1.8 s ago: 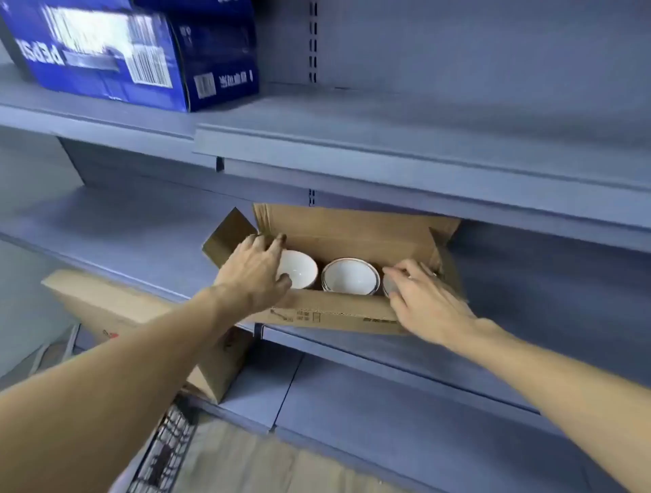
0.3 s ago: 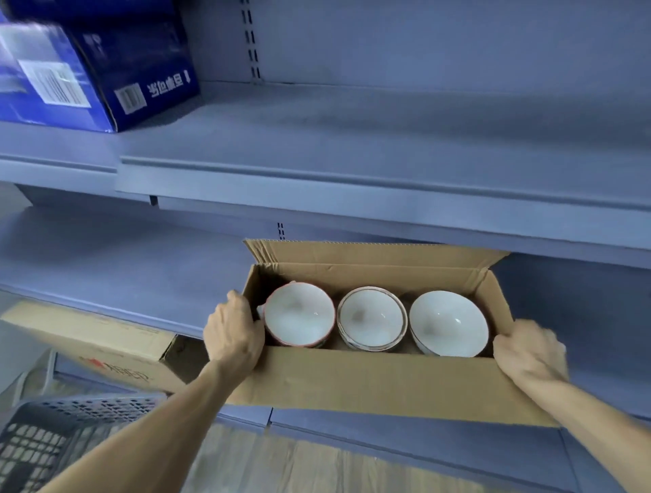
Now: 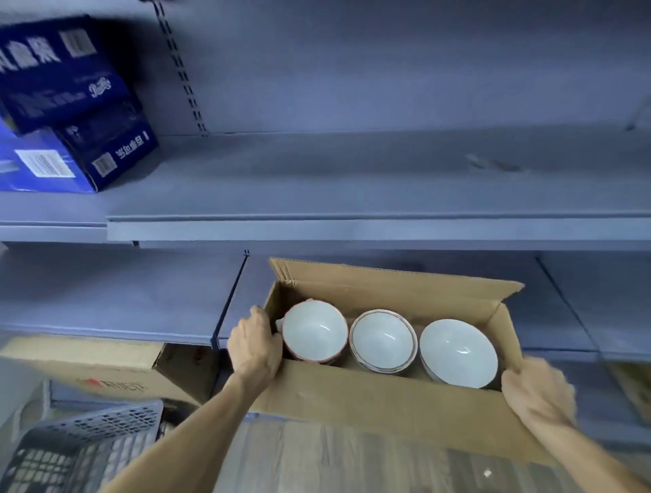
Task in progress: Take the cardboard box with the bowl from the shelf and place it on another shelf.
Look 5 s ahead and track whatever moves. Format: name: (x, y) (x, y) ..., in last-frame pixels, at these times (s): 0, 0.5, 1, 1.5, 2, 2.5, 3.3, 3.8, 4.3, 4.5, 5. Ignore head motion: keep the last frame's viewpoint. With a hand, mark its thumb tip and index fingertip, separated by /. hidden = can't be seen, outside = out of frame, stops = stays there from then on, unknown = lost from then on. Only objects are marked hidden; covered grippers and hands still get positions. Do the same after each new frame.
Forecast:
open cardboard box of bowls: (387, 351) (615, 444) outside outside outside outside outside outside outside outside outside
left hand: (263, 334)/(262, 326) (470, 351)/(455, 342) outside outside outside outside (643, 280)/(619, 270) (639, 278)/(623, 278) (634, 279)/(615, 272) (635, 281)/(621, 275) (636, 282)/(627, 279)
right hand: (520, 380)/(515, 385) outside unknown

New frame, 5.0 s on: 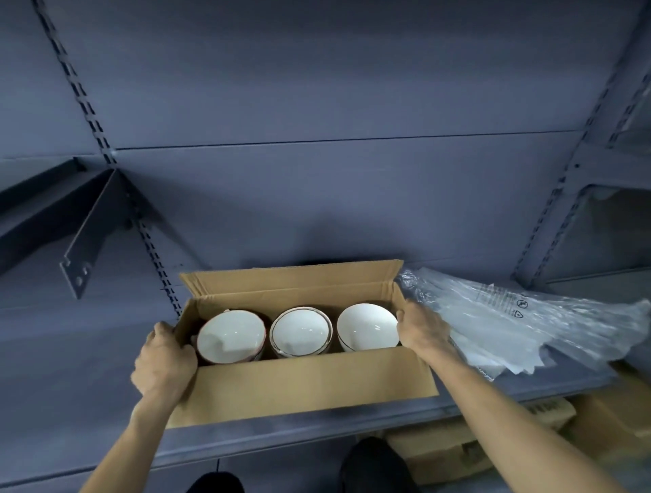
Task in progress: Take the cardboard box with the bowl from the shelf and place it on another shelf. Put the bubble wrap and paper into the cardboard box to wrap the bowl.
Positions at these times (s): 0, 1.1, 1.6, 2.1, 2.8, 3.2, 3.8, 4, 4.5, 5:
open cardboard box of bowls: (301, 342) (308, 354) (305, 361) (310, 358) stops
clear plastic wrap with printed label: (498, 300) (498, 300) (498, 300) (486, 294) (503, 255) (370, 276) (284, 313) (292, 321) (300, 322) (305, 325)
left hand: (186, 343)/(173, 342) (179, 362)/(170, 360) (183, 371)/(165, 361) (455, 288)/(463, 273) (478, 249)/(482, 234) (343, 284)/(356, 265) (217, 333)/(230, 321) (224, 331)/(233, 330) (244, 321)/(239, 336) (239, 317)/(247, 327)
right hand: (403, 309)/(406, 311) (418, 318)/(417, 325) (404, 314)/(418, 330) (527, 306)/(530, 285) (583, 244)/(573, 252) (428, 278)/(415, 265) (369, 318)/(338, 296) (379, 326)/(356, 312) (366, 316)/(358, 310) (350, 318)/(356, 325)

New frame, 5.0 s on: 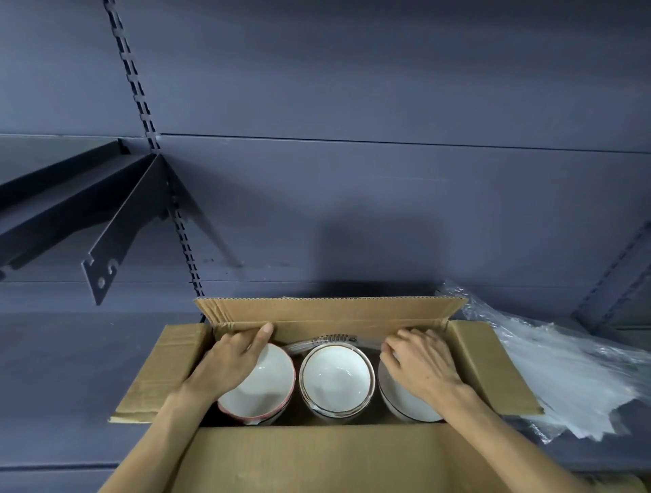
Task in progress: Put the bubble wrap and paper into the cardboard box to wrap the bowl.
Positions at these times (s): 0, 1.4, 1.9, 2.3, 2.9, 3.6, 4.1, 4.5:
clear crumpled plastic wrap: (554, 344) (554, 344) (554, 344) (624, 354) (600, 313) (366, 358) hidden hidden
left hand: (267, 327)/(274, 337) (325, 341)/(330, 340) (411, 304)/(413, 302) (507, 324)/(502, 299) (526, 273)/(520, 267) (281, 371)/(297, 350) unknown
right hand: (387, 343)/(392, 350) (346, 346)/(343, 347) (474, 317)/(467, 318) (623, 388)/(617, 337) outside/(647, 344) (419, 375)/(390, 332) unknown

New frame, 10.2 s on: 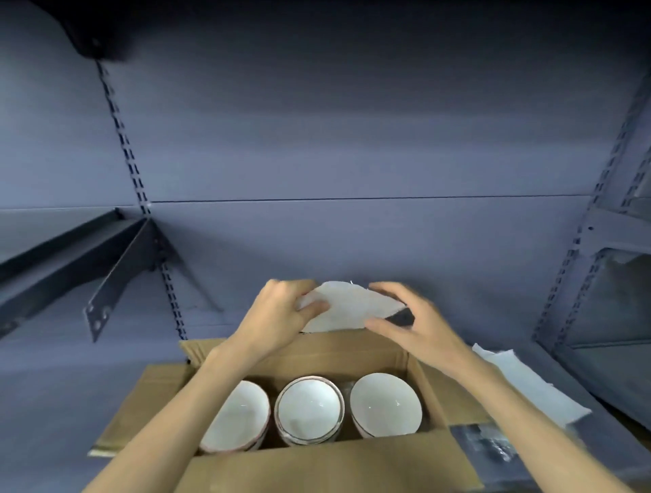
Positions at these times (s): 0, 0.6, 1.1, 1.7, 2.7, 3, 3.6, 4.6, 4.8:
white packing sheet: (344, 306) (495, 312) (445, 306) (236, 343) (256, 371) (246, 370) (229, 374) (218, 371) (218, 371)
white packing sheet: (529, 386) (529, 386) (526, 371) (332, 315) (334, 334) (320, 352) (305, 366) (272, 366) (272, 366)
left hand: (325, 299)/(308, 312) (458, 296)/(453, 310) (421, 291)/(401, 304) (202, 348)/(206, 340) (226, 368)/(219, 358) (202, 364)/(208, 363) (267, 368)/(265, 343) (351, 333)/(346, 334) (436, 349)/(435, 343)
right hand: (368, 317)/(368, 292) (539, 405)/(578, 396) (541, 355)/(559, 330) (364, 304)/(364, 304) (363, 335)/(357, 326) (347, 343)/(338, 335) (327, 355)/(322, 355) (486, 344)/(488, 354) (540, 395)/(544, 390)

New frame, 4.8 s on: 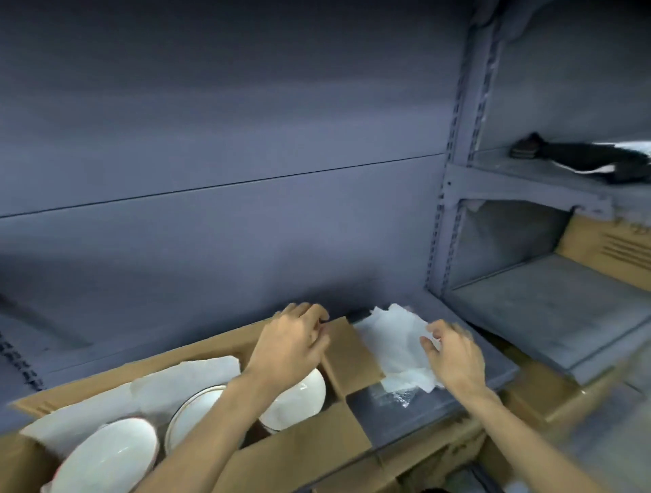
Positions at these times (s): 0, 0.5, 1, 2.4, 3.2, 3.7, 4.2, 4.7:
white packing sheet: (397, 346) (410, 343) (391, 290) (258, 361) (299, 352) stops
white packing sheet: hidden hidden (400, 347) (400, 347) (400, 347) (400, 347) (420, 315) (388, 298)
left hand: (324, 326)/(324, 321) (364, 327)/(367, 320) (324, 323)/(327, 305) (219, 365)/(231, 353) (267, 340)/(264, 340) (372, 332)/(381, 320) (380, 316)/(391, 285) (360, 277)/(361, 280)
right hand: (426, 341)/(429, 335) (432, 352)/(439, 356) (423, 309)/(428, 309) (300, 341)/(302, 343) (407, 342)/(419, 330) (419, 343)/(448, 347) (439, 303)/(442, 304) (438, 283)/(433, 287)

